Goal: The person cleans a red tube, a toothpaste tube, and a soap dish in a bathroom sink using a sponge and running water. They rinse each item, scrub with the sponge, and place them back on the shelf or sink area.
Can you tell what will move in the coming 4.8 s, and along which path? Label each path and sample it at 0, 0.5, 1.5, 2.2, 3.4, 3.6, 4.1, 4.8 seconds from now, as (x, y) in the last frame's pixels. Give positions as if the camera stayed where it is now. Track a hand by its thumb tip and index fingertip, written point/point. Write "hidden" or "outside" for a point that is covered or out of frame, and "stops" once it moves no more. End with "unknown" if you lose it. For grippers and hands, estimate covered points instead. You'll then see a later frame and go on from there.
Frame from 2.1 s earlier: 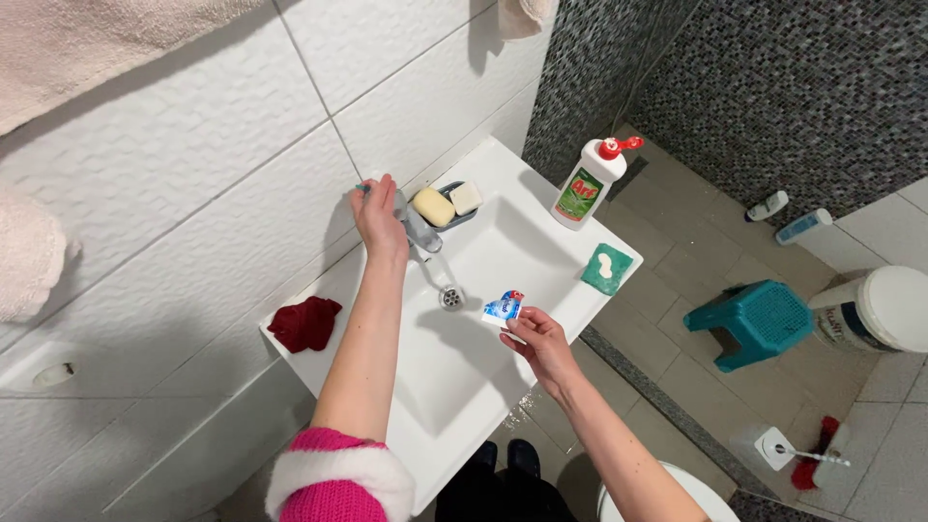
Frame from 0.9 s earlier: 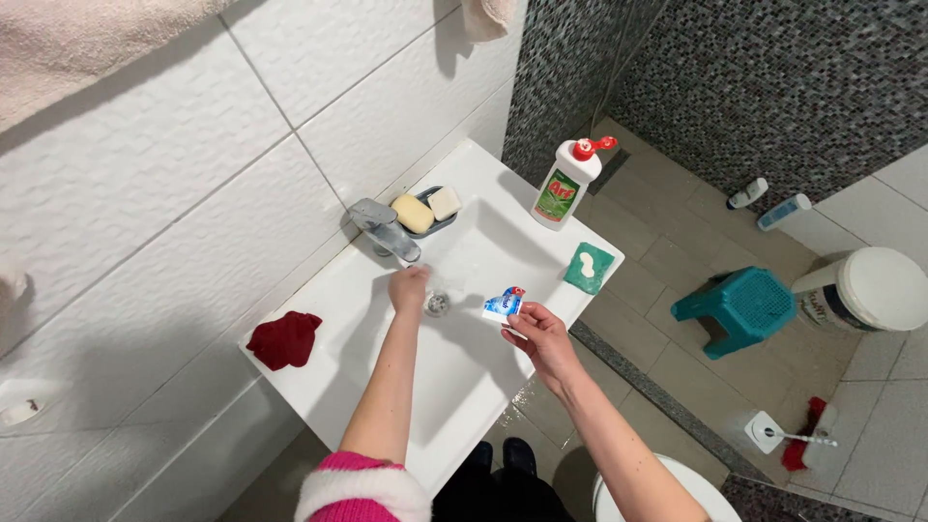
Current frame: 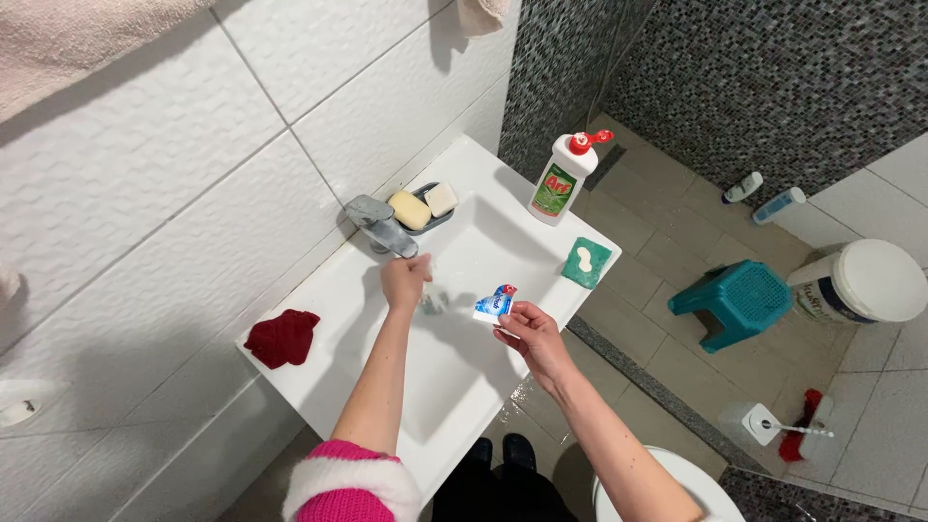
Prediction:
Colgate toothpaste tube: (494, 303) (490, 303) (484, 303) (482, 304) (488, 305) (497, 304) (549, 331) outside
left hand: (428, 262)/(430, 269) (426, 265)/(435, 265) (424, 261)/(429, 262) (417, 265)/(431, 260) (397, 263)/(408, 239) (447, 261)/(465, 269) (553, 296)/(566, 292) outside
right hand: (500, 317)/(504, 311) (498, 317)/(500, 310) (493, 316)/(495, 309) (490, 316)/(492, 309) (494, 330)/(493, 320) (502, 347)/(507, 337) (556, 391)/(553, 355) outside

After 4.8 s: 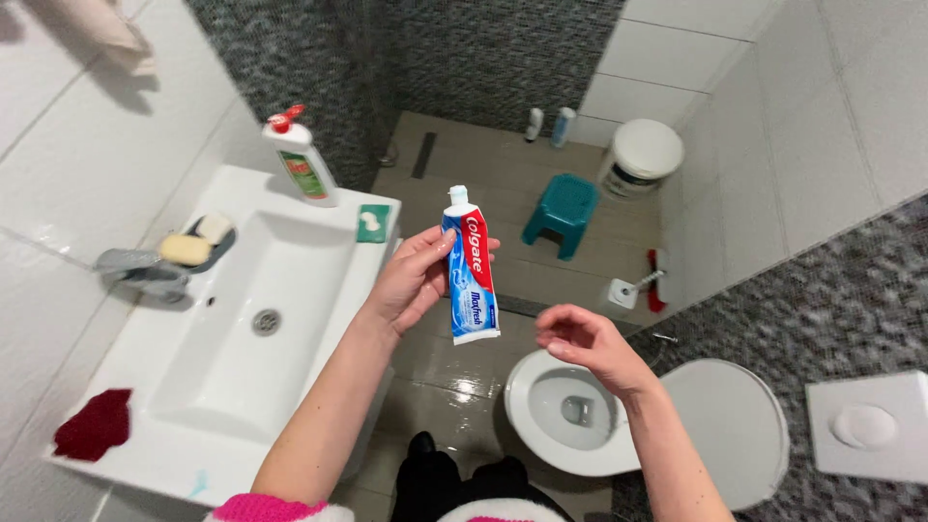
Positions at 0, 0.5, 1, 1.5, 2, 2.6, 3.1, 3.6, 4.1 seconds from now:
Colgate toothpaste tube: (470, 270) (700, 342) outside outside outside outside outside outside outside
left hand: (457, 232)/(478, 230) (676, 305)/(684, 299) outside outside outside outside outside outside outside
right hand: (546, 350)/(542, 325) (723, 418)/(710, 389) (907, 505)/(901, 475) outside outside outside outside outside outside

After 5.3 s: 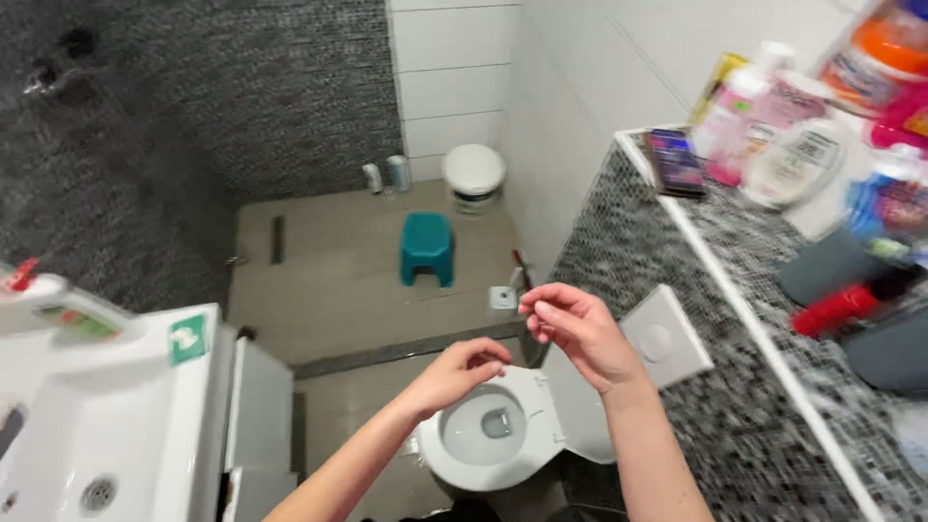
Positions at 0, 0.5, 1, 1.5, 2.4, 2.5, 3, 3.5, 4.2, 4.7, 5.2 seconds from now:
gray soap dish: hidden outside outside outside outside outside (25, 500) outside (11, 515) (28, 496) outside
yellow soap bar: hidden outside outside outside outside outside (43, 507) (74, 509) hidden hidden hidden
white soap bar: hidden outside outside outside (4, 466) (9, 470) (36, 488) hidden hidden hidden hidden
left hand: (497, 367)/(511, 360) (208, 499)/(223, 486) outside outside (11, 503)/(13, 496) (14, 501)/(19, 496) outside outside outside outside outside
right hand: (538, 308)/(526, 299) (199, 418)/(196, 417) (23, 520)/(20, 517) (31, 462)/(35, 434) (9, 443)/outside (4, 446)/outside (46, 511)/(26, 477) outside/(38, 506) outside outside outside

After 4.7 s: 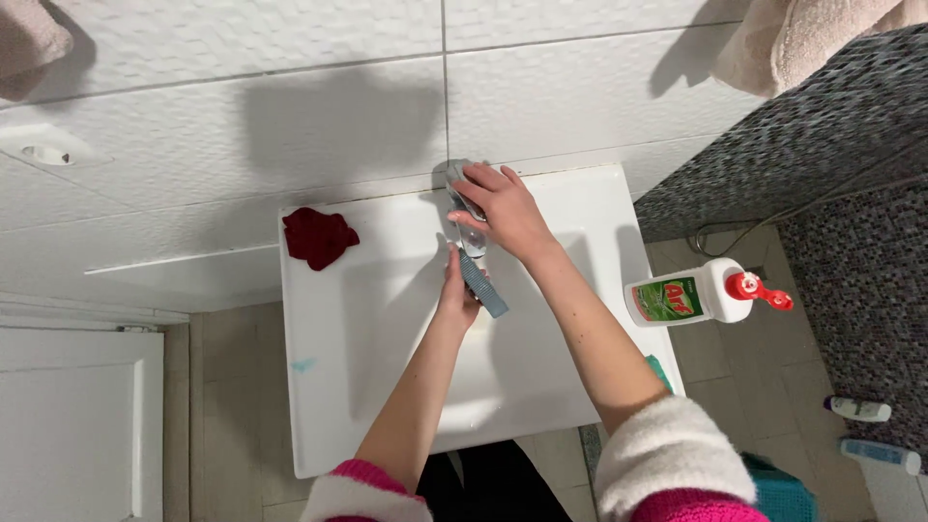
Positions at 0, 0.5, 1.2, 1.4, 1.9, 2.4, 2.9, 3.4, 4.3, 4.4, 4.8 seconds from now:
gray soap dish: (483, 286) (478, 283) (488, 312) (509, 321) (574, 355) (586, 364) (593, 366) (560, 328) (555, 345) (556, 345) (551, 334)
green sponge: (658, 373) (658, 373) (658, 373) (658, 373) (640, 381) (635, 373) (594, 335) (555, 333) (567, 303) (563, 304) (557, 302)
left hand: (451, 241)/(459, 256) (443, 242)/(483, 238) (509, 278)/(483, 281) (508, 274)/(506, 287) (567, 304)/(591, 325) (576, 316)/(598, 338) (594, 313)/(603, 340) (564, 292)/(565, 301) (561, 295)/(569, 318) (559, 293)/(569, 318) (553, 286)/(559, 300)
right hand: (449, 215)/(452, 187) (447, 204)/(451, 181) (544, 302)/(546, 277) (607, 365)/(610, 344) (661, 390)/(679, 375) (651, 375)/(650, 376) (607, 334)/(617, 325) (564, 331)/(574, 330) (574, 305)/(574, 297) stops

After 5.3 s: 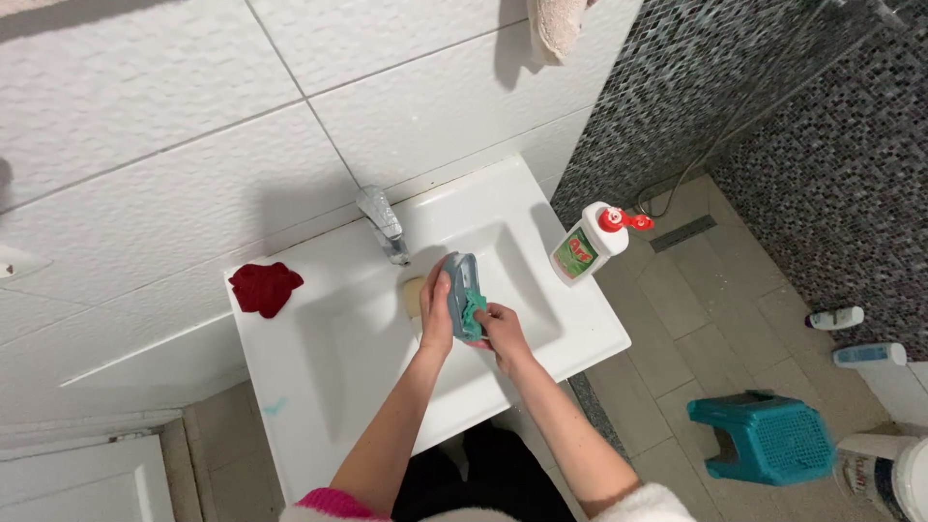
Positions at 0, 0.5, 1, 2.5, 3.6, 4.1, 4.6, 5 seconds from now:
gray soap dish: (463, 296) (451, 326) (454, 309) (440, 282) (461, 310) (460, 312) (453, 303) (444, 297)
green sponge: (473, 312) (453, 291) (452, 268) (450, 287) (454, 300) (455, 305) (456, 310) (457, 313)
left hand: (450, 271)/(452, 256) (453, 273)/(473, 302) (457, 277)/(459, 294) (420, 265)/(420, 269) (435, 277)/(439, 278) (439, 275)/(442, 278) (444, 276)/(429, 279) (429, 273)/(426, 277)
right hand: (472, 311)/(468, 314) (461, 289)/(459, 284) (463, 270)/(462, 255) (465, 298)/(462, 272) (447, 328)/(438, 319) (443, 321)/(432, 307) (450, 294)/(449, 274) (468, 308)/(467, 301)

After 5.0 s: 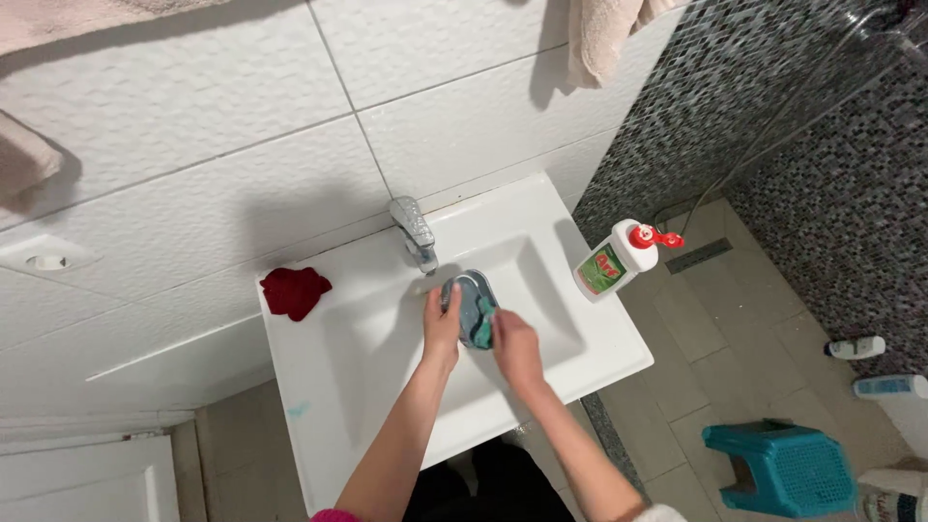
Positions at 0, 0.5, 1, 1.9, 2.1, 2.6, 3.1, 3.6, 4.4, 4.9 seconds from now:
gray soap dish: (470, 307) (483, 301) (479, 315) (454, 304) (449, 303) (459, 302) (445, 307) (448, 320) (459, 309) (457, 325)
green sponge: (483, 323) (466, 315) (507, 291) (450, 304) (474, 307) (451, 300) (485, 312) (456, 315) (501, 318) (457, 332)
left hand: (456, 284)/(452, 288) (449, 275)/(468, 295) (441, 296)/(447, 297) (408, 273)/(428, 288) (401, 268)/(422, 280) (420, 268)/(433, 283) (406, 273)/(418, 282) (441, 301)/(441, 308) (420, 284)/(424, 291) (443, 287)/(452, 322)
right hand: (493, 319)/(491, 313) (470, 331)/(473, 311) (505, 285)/(499, 287) (446, 339)/(435, 323) (472, 331)/(460, 316) (441, 325)/(434, 307) (488, 314)/(486, 306) (455, 285)/(454, 305) (503, 283)/(491, 291) (446, 295)/(461, 318)

